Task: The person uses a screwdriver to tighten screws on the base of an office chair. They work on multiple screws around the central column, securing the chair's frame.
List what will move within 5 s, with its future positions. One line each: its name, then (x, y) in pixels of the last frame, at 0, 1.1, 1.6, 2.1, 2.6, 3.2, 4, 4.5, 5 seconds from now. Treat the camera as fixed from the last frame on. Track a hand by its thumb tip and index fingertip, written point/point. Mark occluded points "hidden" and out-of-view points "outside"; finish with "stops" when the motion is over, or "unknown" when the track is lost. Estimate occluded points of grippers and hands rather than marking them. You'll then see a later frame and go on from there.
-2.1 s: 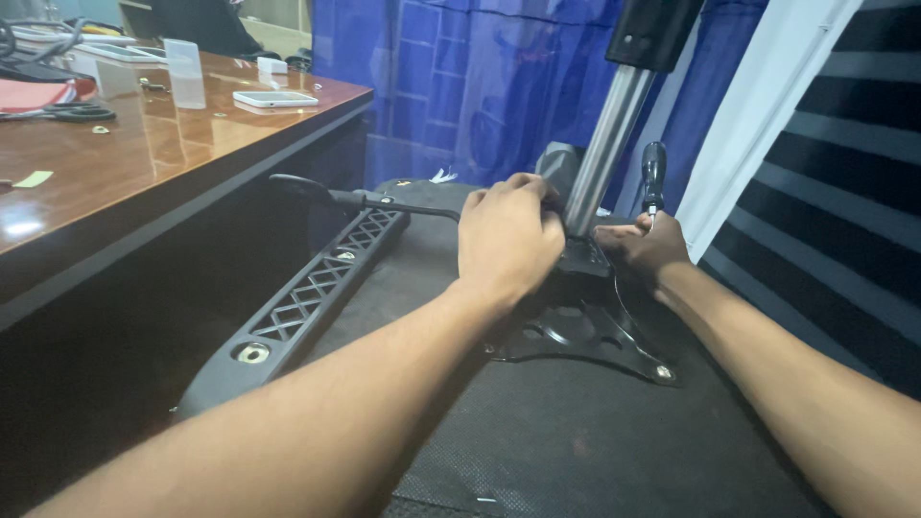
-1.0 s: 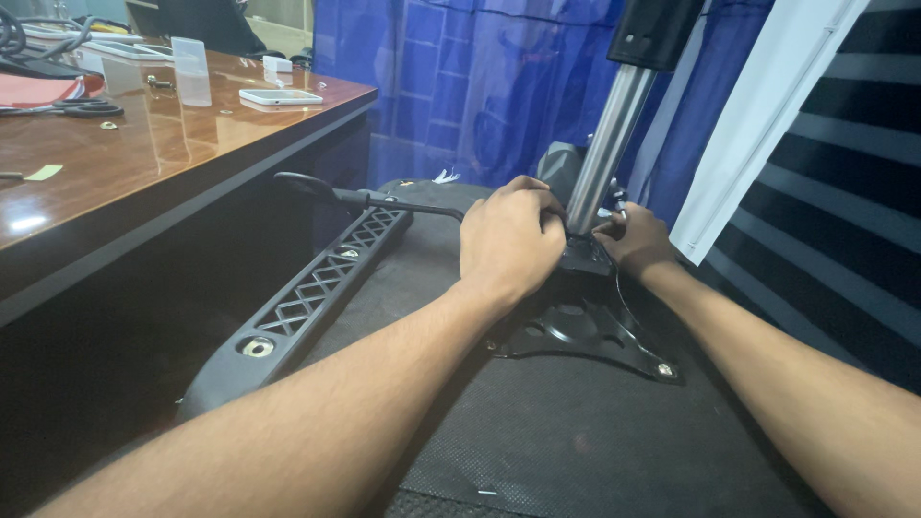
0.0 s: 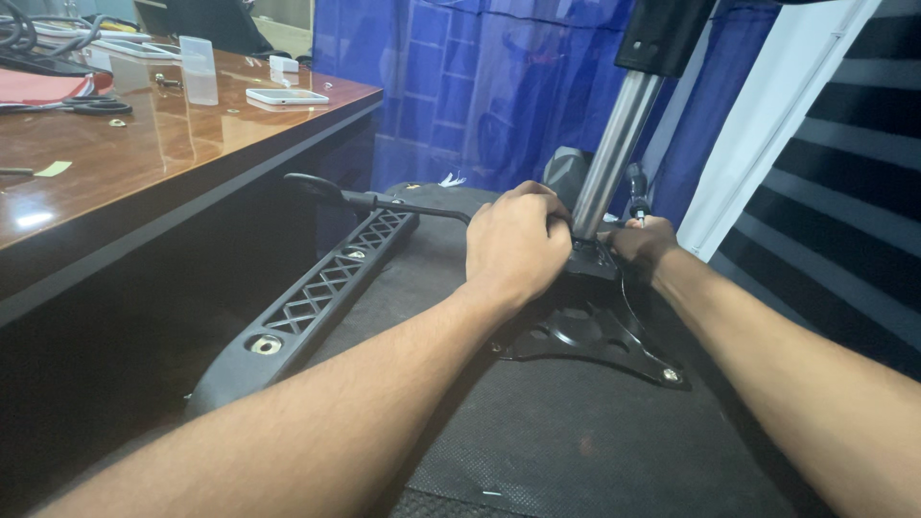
black-handled screwdriver: (638, 201) (687, 164) (651, 161) (653, 167) (648, 137) (671, 135) (637, 162) (645, 163) (656, 171)
left hand: (555, 223)/(564, 226) (601, 215)/(576, 215) (605, 213)/(574, 226) (603, 220)/(572, 206) (617, 223)/(642, 162) (701, 197)/(654, 162) (729, 304)/(710, 290) (723, 301)/(707, 295) (731, 311)/(714, 294)
right hand: (600, 234)/(626, 232) (642, 185)/(631, 192) (624, 190)/(620, 197) (617, 204)/(619, 201) (601, 207)/(613, 200) (604, 218)/(615, 209) (612, 207)/(633, 197) (615, 213)/(621, 215) (625, 196)/(614, 221)

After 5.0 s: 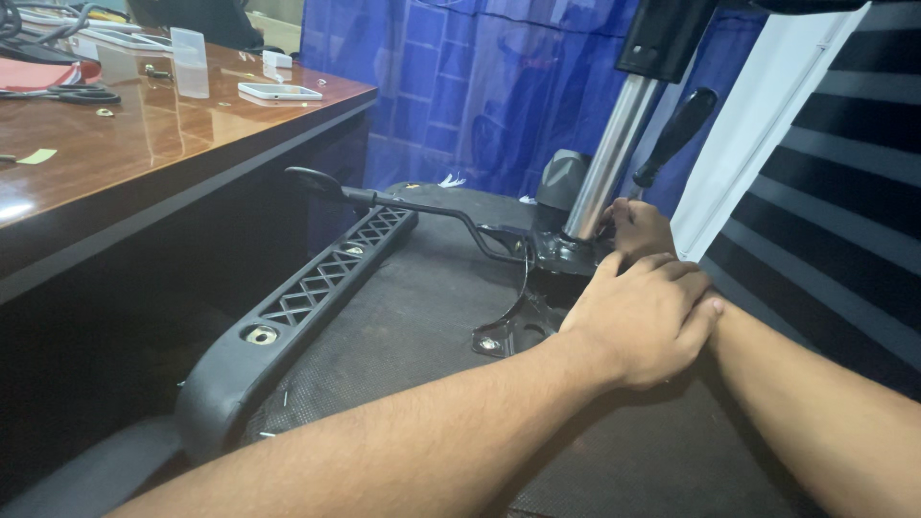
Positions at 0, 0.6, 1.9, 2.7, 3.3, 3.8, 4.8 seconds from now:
black-handled screwdriver: (648, 171) (603, 128) (654, 169) (648, 166) (649, 161) (645, 170) (651, 171)
left hand: (713, 304)/(699, 289) (703, 294)/(695, 275) (703, 298)/(708, 247) (691, 324)/(682, 295) (670, 328)/(647, 312) (665, 337)/(639, 344) (670, 345)/(647, 355)
right hand: (617, 195)/(606, 220) (598, 209)/(605, 217) (624, 193)/(643, 189) (689, 89)/(679, 81) (687, 88)/(671, 87) (675, 94)/(671, 110) (676, 109)/(678, 126)

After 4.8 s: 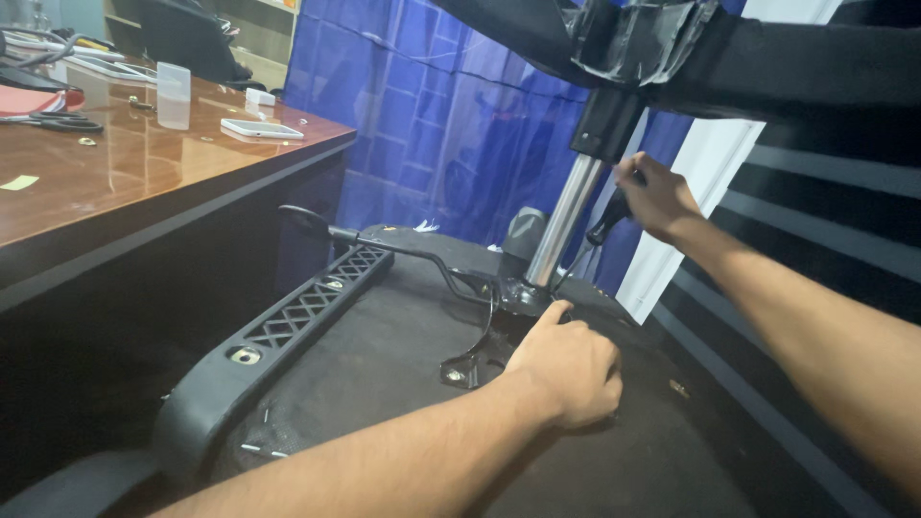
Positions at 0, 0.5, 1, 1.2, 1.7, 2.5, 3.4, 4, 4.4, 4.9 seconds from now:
right hand: (623, 176)/(626, 189) (627, 166)/(614, 167) (638, 163)/(623, 183) (622, 168)/(611, 166) (613, 169)/(611, 172) (633, 161)/(608, 159) (628, 153)/(613, 181) (626, 172)/(610, 177) (608, 175)/(613, 178) (610, 184)/(617, 183)

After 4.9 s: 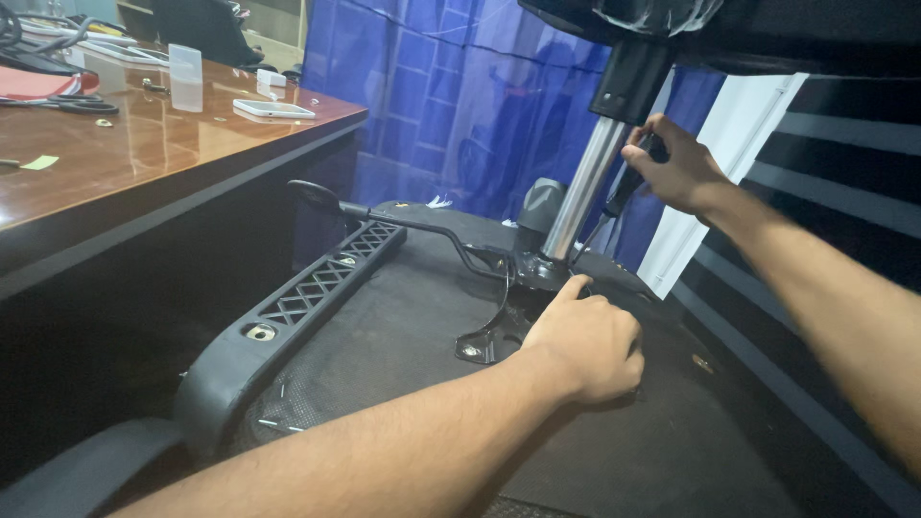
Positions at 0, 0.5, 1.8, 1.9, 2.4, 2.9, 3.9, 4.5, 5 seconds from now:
right hand: (632, 154)/(639, 153) (643, 150)/(636, 157) (658, 129)/(632, 157) (658, 129)/(621, 138) (661, 136)/(630, 150) (654, 137)/(627, 141) (632, 135)/(640, 148) (640, 133)/(629, 148) (642, 139)/(634, 141)

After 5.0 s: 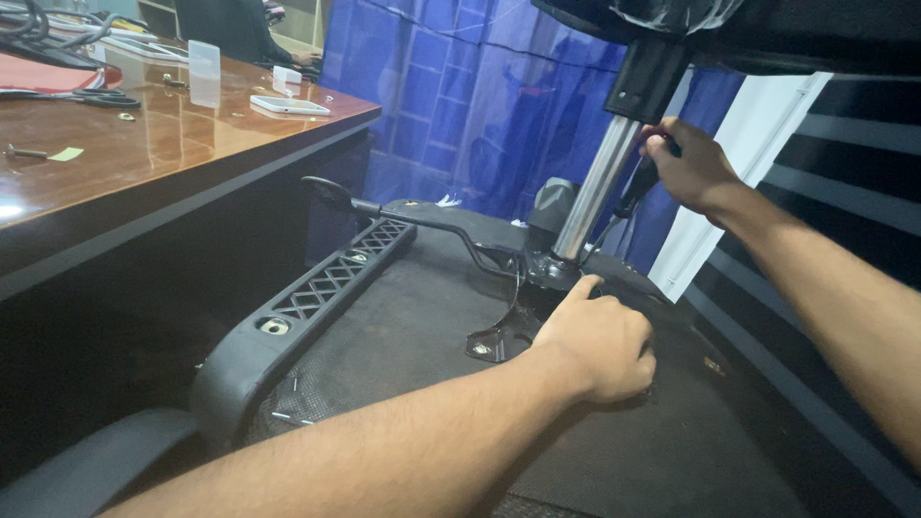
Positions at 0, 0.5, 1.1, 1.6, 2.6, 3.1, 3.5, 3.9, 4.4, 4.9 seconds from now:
right hand: (656, 139)/(647, 141) (659, 135)/(644, 136) (661, 133)/(647, 139) (653, 139)/(650, 152) (649, 137)/(641, 150) (662, 118)/(648, 135) (664, 132)/(638, 139) (646, 138)/(650, 149) (647, 131)/(646, 145) (658, 138)/(644, 142)

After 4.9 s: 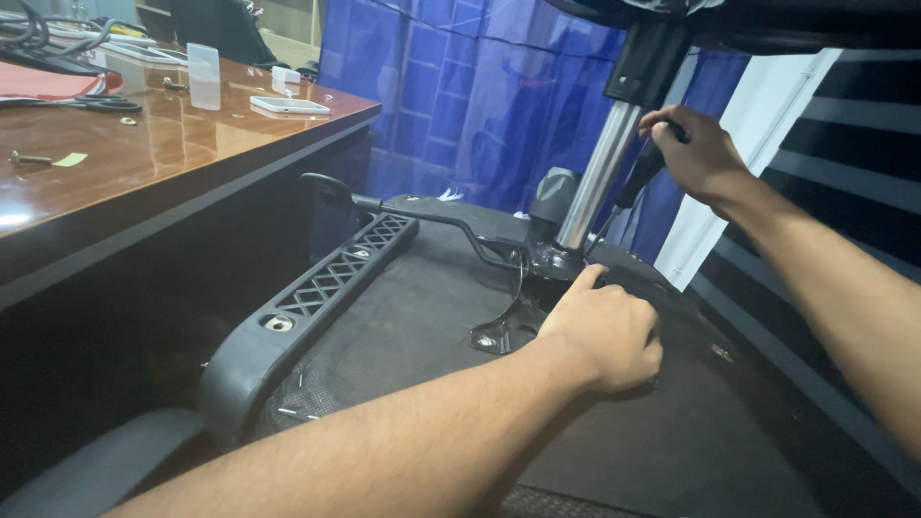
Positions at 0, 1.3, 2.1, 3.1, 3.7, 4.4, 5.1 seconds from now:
right hand: (659, 124)/(645, 129) (648, 125)/(652, 144) (659, 110)/(636, 135) (656, 137)/(653, 142) (672, 138)/(662, 138) (664, 130)/(655, 131) (664, 130)/(649, 129)

